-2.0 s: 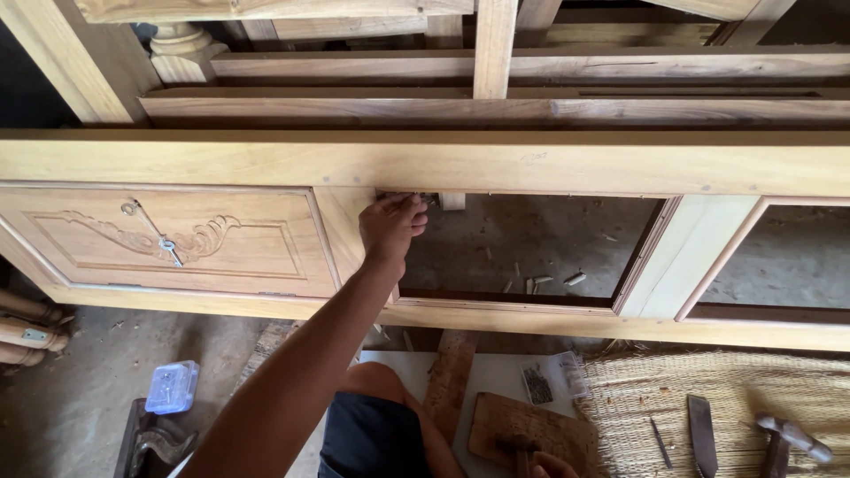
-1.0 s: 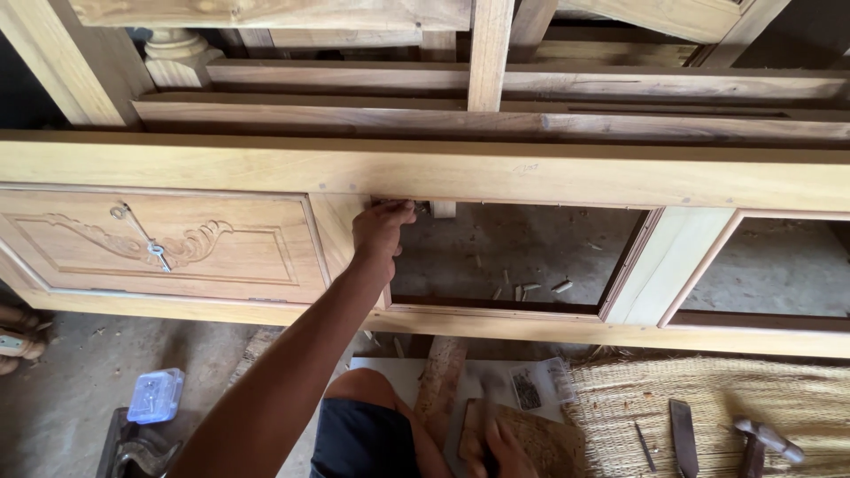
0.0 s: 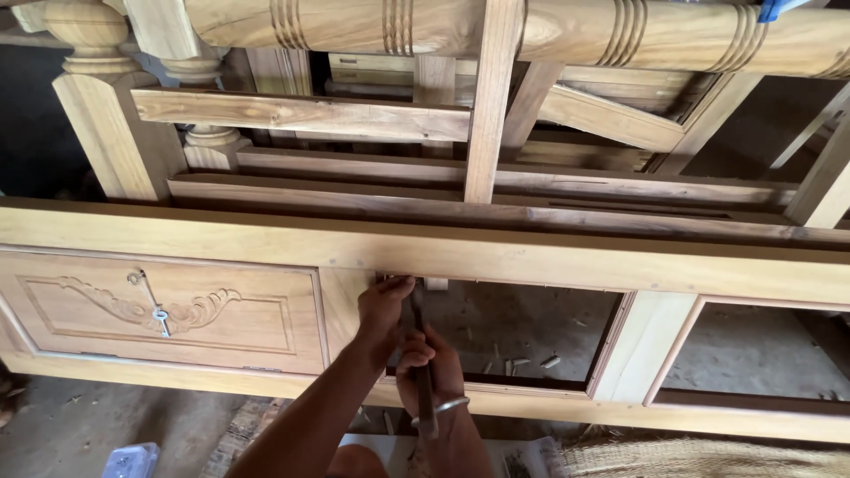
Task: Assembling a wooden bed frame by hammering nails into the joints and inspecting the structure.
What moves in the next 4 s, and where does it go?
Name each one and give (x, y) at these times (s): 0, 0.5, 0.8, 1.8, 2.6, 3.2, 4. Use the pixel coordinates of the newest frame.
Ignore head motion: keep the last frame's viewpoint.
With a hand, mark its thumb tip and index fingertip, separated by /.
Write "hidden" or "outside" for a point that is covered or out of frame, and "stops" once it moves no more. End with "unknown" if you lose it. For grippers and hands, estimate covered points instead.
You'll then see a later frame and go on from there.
wooden-handled hammer: (422, 361) (440, 409) (441, 412) (445, 407) (422, 365) (413, 362) (409, 363)
left hand: (410, 280)/(409, 278) (406, 278)/(388, 239) (400, 278)/(397, 213) (369, 277)/(406, 216) (386, 273)/(402, 218) (389, 273)/(396, 217) (388, 273)/(396, 220)
right hand: (429, 327)/(423, 336) (445, 405)/(436, 418) (446, 402)/(437, 417) (453, 402)/(444, 401) (432, 345)/(418, 343) (426, 344)/(415, 355) (421, 335)/(415, 344)

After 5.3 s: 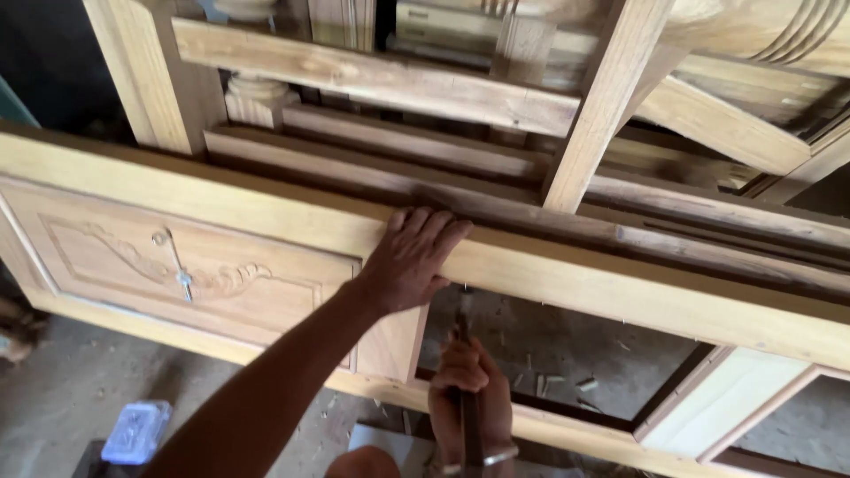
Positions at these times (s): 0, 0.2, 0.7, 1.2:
wooden-handled hammer: (466, 372) (455, 398) (465, 372) (472, 381)
right hand: (474, 339)/(465, 340) (468, 357)/(462, 357) (475, 339)/(472, 342) (477, 340)/(473, 351)

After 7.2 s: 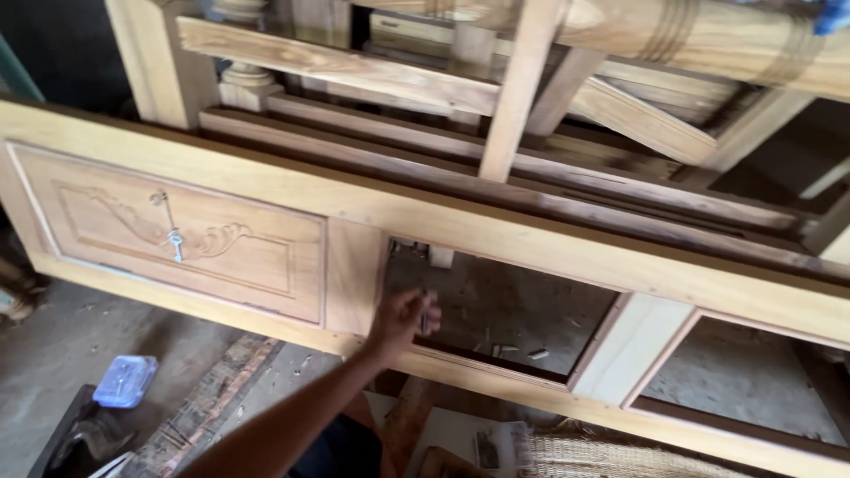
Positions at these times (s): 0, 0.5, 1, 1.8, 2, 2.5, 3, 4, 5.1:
wooden-handled hammer: hidden (464, 411) (439, 386) (413, 373) (409, 398) (407, 378) (416, 374) (417, 401) (406, 384)
thin metal nail punch: (425, 311) (418, 267) (418, 270) (418, 276) (419, 273) (417, 276) (417, 272) (418, 269) (415, 277)
left hand: (428, 298)/(436, 301) (424, 265)/(432, 262) (422, 267)/(430, 260) stops

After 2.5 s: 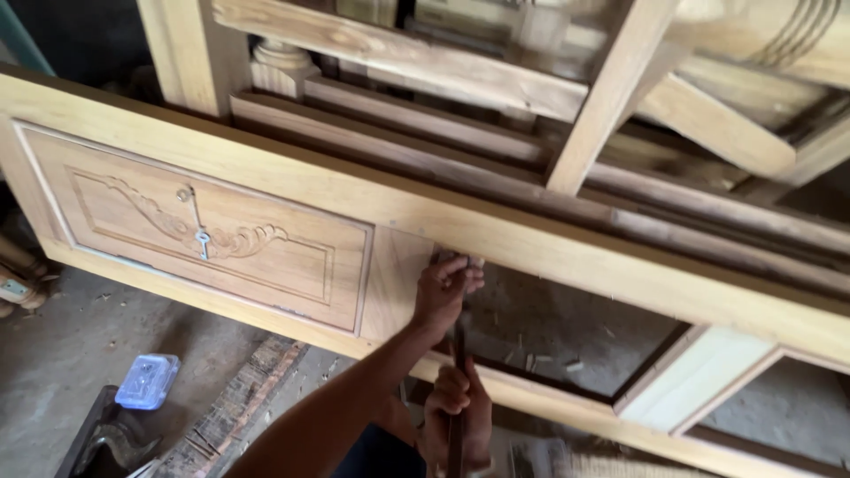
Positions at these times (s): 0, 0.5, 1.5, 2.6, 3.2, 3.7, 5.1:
wooden-handled hammer: (458, 385) (465, 379) (460, 402) (459, 392) (455, 393) (458, 367) (527, 413)
thin metal nail punch: (466, 276) (466, 272) (469, 269) (465, 277) (465, 277) (459, 268) (541, 292)
left hand: (469, 265)/(476, 257) (468, 268)/(476, 259) (472, 267)/(480, 259) (467, 263)/(477, 263) (469, 264)/(477, 261) (466, 261)/(474, 258) (548, 281)/(552, 275)
right hand: (472, 364)/(462, 368) (478, 362)/(469, 366) (469, 387)/(462, 388) (471, 361)/(468, 379) (466, 368)/(464, 384) (469, 340)/(461, 350) (540, 393)/(533, 407)

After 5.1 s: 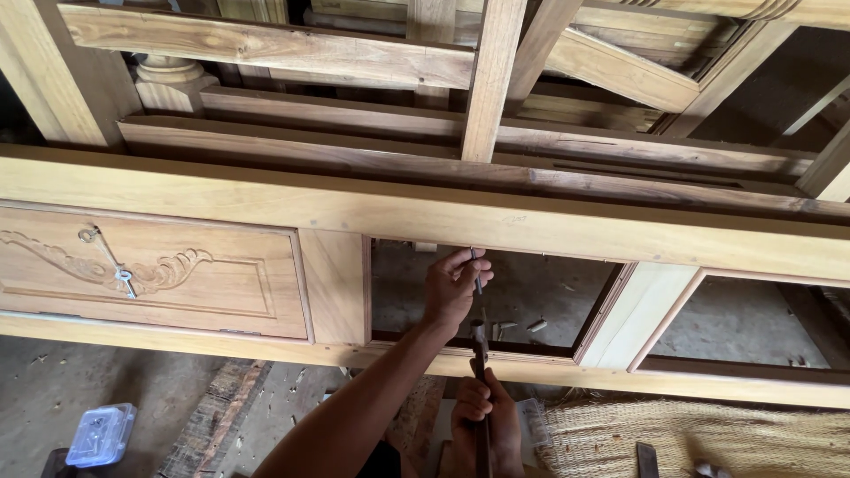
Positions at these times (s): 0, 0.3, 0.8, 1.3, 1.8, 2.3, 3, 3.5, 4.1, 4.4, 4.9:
wooden-handled hammer: (481, 392) (481, 393) (485, 391) (481, 392) (483, 400) (479, 389) (483, 383) (486, 381) (490, 382) (494, 382) (538, 443)
thin metal nail punch: (475, 272) (474, 271) (473, 270) (473, 271) (472, 272) (472, 270) (473, 271) (473, 277) (474, 272) (477, 272) (539, 283)
left hand: (480, 260)/(484, 254) (474, 260)/(482, 251) (475, 260)/(481, 253) (476, 259)/(481, 251) (475, 260)/(481, 253) (474, 258)/(480, 250) (474, 258)/(479, 251) (475, 258)/(480, 252) (476, 259)/(481, 254) (477, 257)/(483, 250) (544, 275)/(546, 268)
right hand: (491, 370)/(485, 385) (489, 366)/(485, 376) (495, 363)/(484, 362) (491, 365)/(483, 362) (492, 371)/(488, 386) (489, 363)/(484, 366) (491, 354)/(487, 360) (496, 359)/(491, 375) (498, 355)/(496, 375) (501, 358)/(497, 373) (542, 440)/(537, 465)

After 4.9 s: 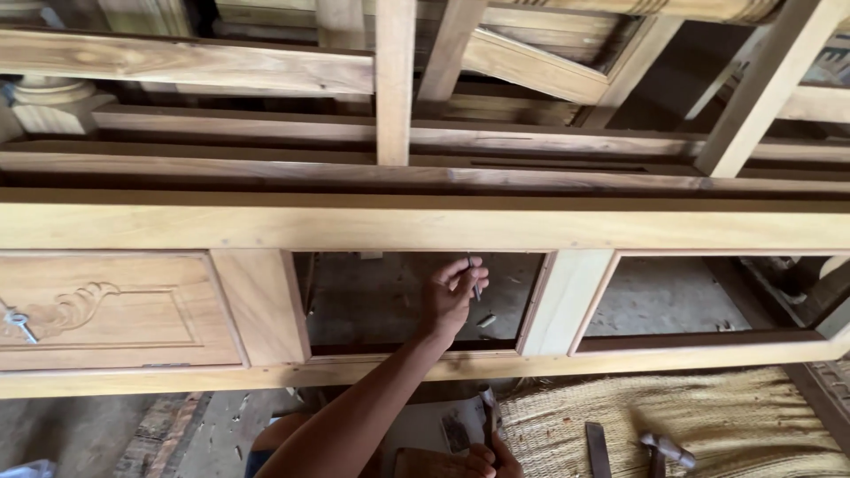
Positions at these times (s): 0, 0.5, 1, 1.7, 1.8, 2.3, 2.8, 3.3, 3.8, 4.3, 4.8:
wooden-handled hammer: (490, 436) (495, 416) (489, 398) (486, 381) (488, 368) (488, 379) (486, 380) (480, 373) (479, 378) (478, 396) (475, 374)
right hand: (494, 432)/(490, 458) (499, 416)/(489, 419) (497, 382)/(490, 390) (496, 354)/(490, 357) (497, 341)/(493, 364) (499, 354)/(492, 356) (497, 353)/(490, 370) (494, 342)/(485, 357) (488, 353)/(485, 374) (488, 375)/(480, 384) (487, 346)/(482, 361)

